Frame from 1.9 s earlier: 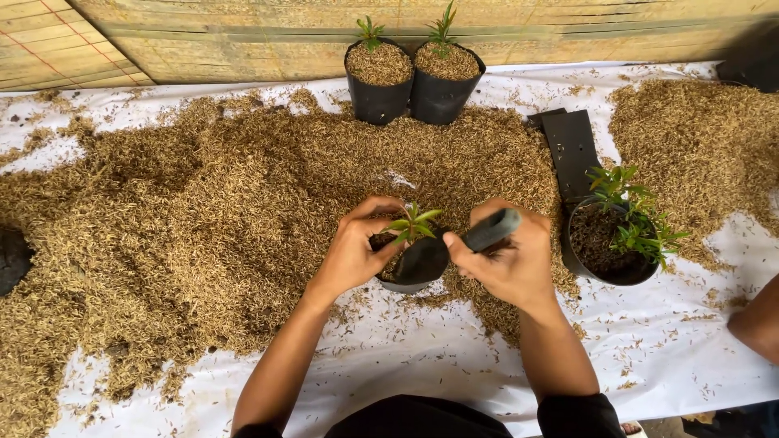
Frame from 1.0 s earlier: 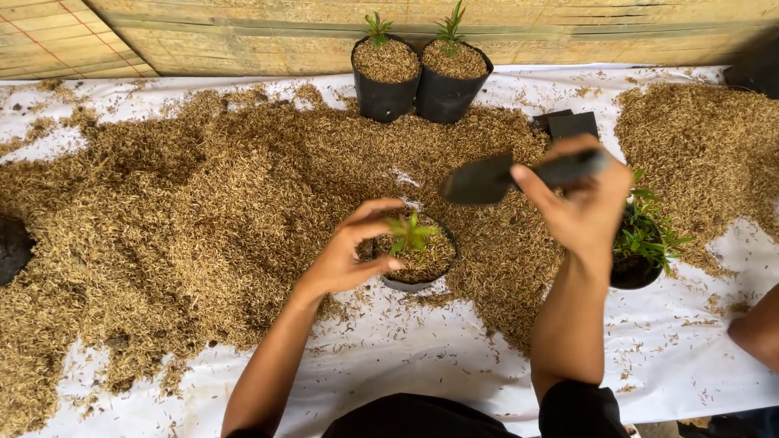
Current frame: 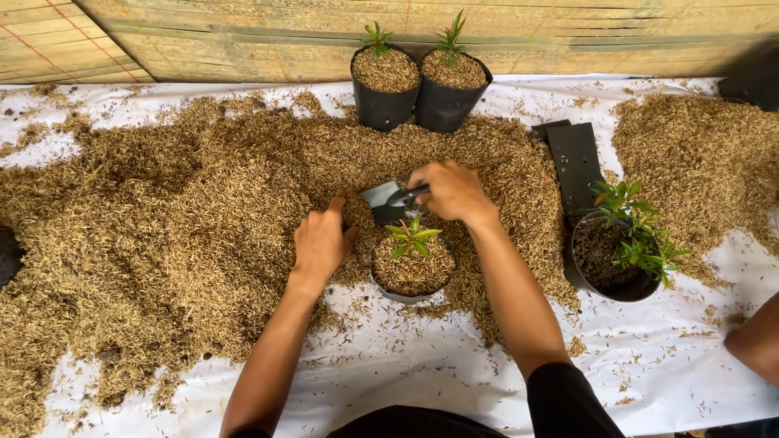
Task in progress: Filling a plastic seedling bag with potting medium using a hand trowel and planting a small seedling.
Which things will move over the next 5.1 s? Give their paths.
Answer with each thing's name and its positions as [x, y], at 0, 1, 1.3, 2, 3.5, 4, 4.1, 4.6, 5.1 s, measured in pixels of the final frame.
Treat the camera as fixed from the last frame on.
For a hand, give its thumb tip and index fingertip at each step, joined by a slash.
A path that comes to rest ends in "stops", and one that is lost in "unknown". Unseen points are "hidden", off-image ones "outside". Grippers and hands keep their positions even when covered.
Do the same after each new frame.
dark gray hand trowel: [402, 197] [478, 201] [463, 211] [459, 210] [450, 214] [443, 228] [439, 231] [414, 248] [412, 232]
left hand: [355, 236]/[343, 207] [415, 281]/[411, 253] [418, 290]/[411, 262] [352, 241]/[406, 216] [396, 311]/[407, 223] [338, 237]/[422, 222] [341, 232]/[424, 220] [359, 229]/[425, 215] [366, 225]/[430, 221]
right hand: [426, 203]/[411, 197] [498, 207]/[496, 194] [483, 221]/[477, 207] [462, 216]/[479, 184] [451, 213]/[459, 190] [445, 237]/[446, 216] [445, 245]/[454, 222] [415, 268]/[414, 252] [411, 252]/[412, 237]

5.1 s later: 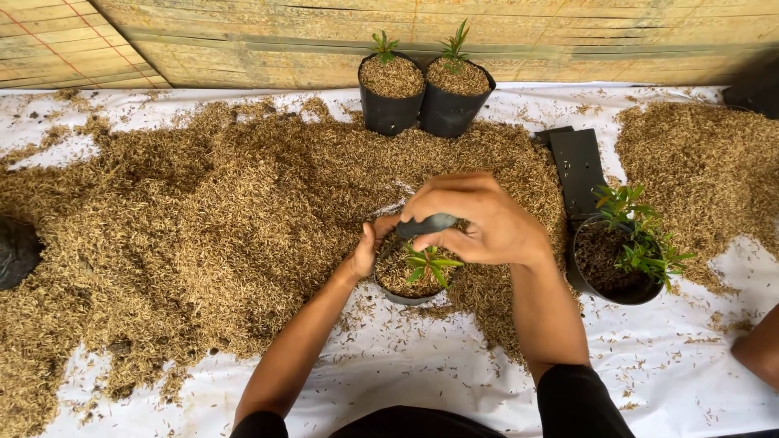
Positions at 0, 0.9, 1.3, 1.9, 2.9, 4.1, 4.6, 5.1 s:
dark gray hand trowel: [414, 227] [429, 228] [432, 225] [434, 225] [479, 227] [470, 230] [455, 230] [473, 247]
left hand: [370, 224]/[433, 221] [372, 203]/[433, 224] [368, 206]/[434, 223] [371, 199]/[436, 225] [430, 259]/[442, 231] [412, 272]/[409, 257] [417, 264]/[413, 257] [419, 260]/[417, 255]
right hand: [412, 246]/[413, 232] [427, 240]/[422, 230] [438, 249]/[440, 239] [441, 252]/[442, 237] [478, 215]/[498, 210] [467, 215]/[493, 215] [451, 220]/[475, 217] [467, 228]/[492, 232]

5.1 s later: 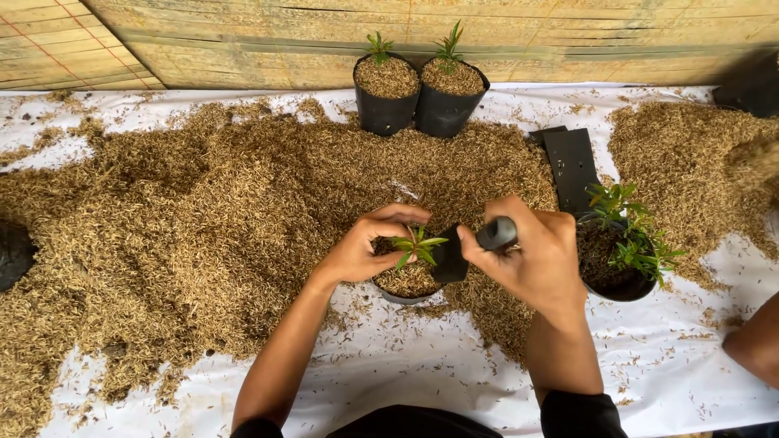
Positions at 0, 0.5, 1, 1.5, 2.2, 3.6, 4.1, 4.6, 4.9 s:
dark gray hand trowel: [467, 246] [460, 275] [450, 266] [417, 270] [411, 277] [434, 267] [446, 278] [496, 250] [456, 218]
left hand: [415, 260]/[413, 254] [418, 248]/[422, 245] [367, 226]/[422, 244] [354, 231]/[424, 251] [351, 234]/[421, 247] [362, 237]/[415, 228] [357, 238]/[426, 236] [411, 276]/[421, 249] [415, 310]/[419, 269]
right hand: [461, 228]/[486, 231] [462, 314]/[472, 281] [441, 286]/[449, 275] [411, 280]/[407, 275] [408, 287]/[404, 282] [429, 288]/[429, 282] [445, 302]/[453, 294] [511, 285]/[509, 258] [461, 228]/[466, 213]

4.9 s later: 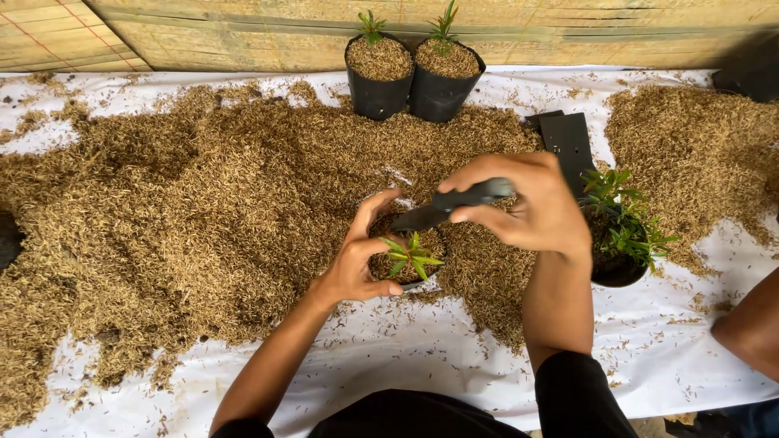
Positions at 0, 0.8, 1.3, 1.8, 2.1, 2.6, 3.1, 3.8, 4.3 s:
dark gray hand trowel: [447, 204] [409, 231] [408, 249] [394, 244] [389, 225] [417, 211] [452, 212] [453, 226] [458, 251]
left hand: [405, 297]/[410, 255] [343, 247]/[383, 207] [343, 247]/[390, 207] [345, 247]/[394, 208] [350, 247]/[395, 215] [347, 237]/[399, 202] [381, 269]/[411, 209] [405, 234]/[401, 229] [406, 237]/[402, 233]
right hand: [451, 215]/[456, 199] [419, 246]/[411, 245] [416, 260]/[409, 270] [402, 249]/[381, 267] [400, 232]/[380, 242] [428, 225]/[415, 219] [456, 220]/[452, 209] [452, 225]/[456, 215] [464, 266]/[468, 255]

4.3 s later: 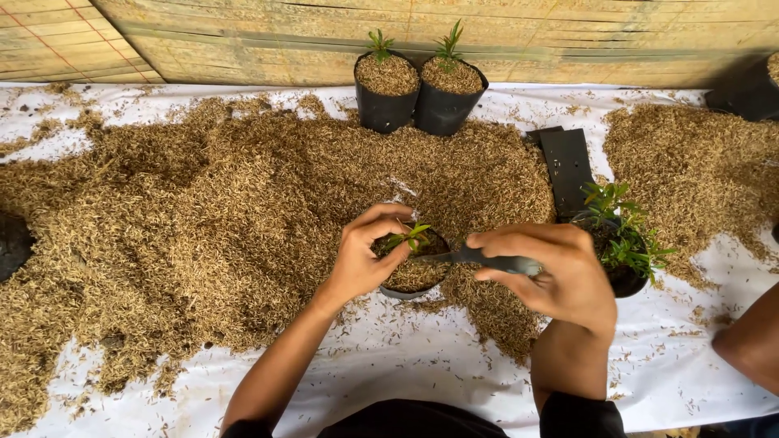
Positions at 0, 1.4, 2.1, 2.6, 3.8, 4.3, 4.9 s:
dark gray hand trowel: [466, 255] [473, 235] [450, 192] [434, 167] [413, 192] [402, 193] [424, 176]
left hand: [413, 244]/[409, 240] [353, 221]/[407, 213] [402, 178]/[406, 154] [414, 309]/[392, 218] [353, 247]/[405, 219] [359, 244]/[414, 224] [353, 225]/[423, 212]
right hand: [472, 270]/[477, 260] [479, 250]/[484, 242] [448, 200]/[454, 202] [420, 160]/[429, 161] [406, 184]/[406, 182] [400, 190]/[400, 184] [413, 168]/[418, 167]

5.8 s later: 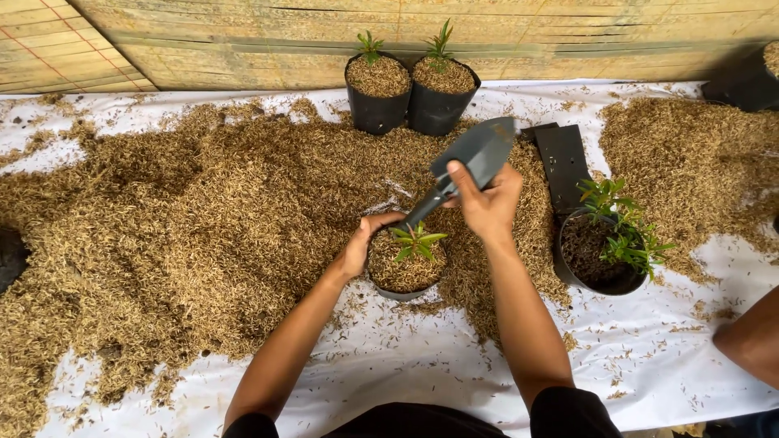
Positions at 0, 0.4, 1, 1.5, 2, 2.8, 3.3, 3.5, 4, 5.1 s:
dark gray hand trowel: [460, 173] [467, 180] [496, 185] [477, 197] [476, 210] [481, 210] [485, 190] [476, 186] [414, 179] [387, 207]
left hand: [356, 213]/[409, 221] [362, 219]/[413, 224] [410, 277]/[427, 222] [412, 244]/[418, 238] [412, 248]/[415, 237] [410, 251]/[414, 247] [408, 258]/[410, 243] [408, 281]/[409, 246] [417, 305]/[410, 267] [417, 307]/[387, 230]
right hand: [451, 164]/[454, 167] [457, 172]/[462, 178] [487, 176]/[489, 179] [473, 183]/[476, 189] [468, 195]/[472, 197] [470, 200]/[475, 203] [473, 181]/[475, 176] [469, 176]/[472, 177] [403, 174]/[410, 173] [373, 200]/[379, 193]

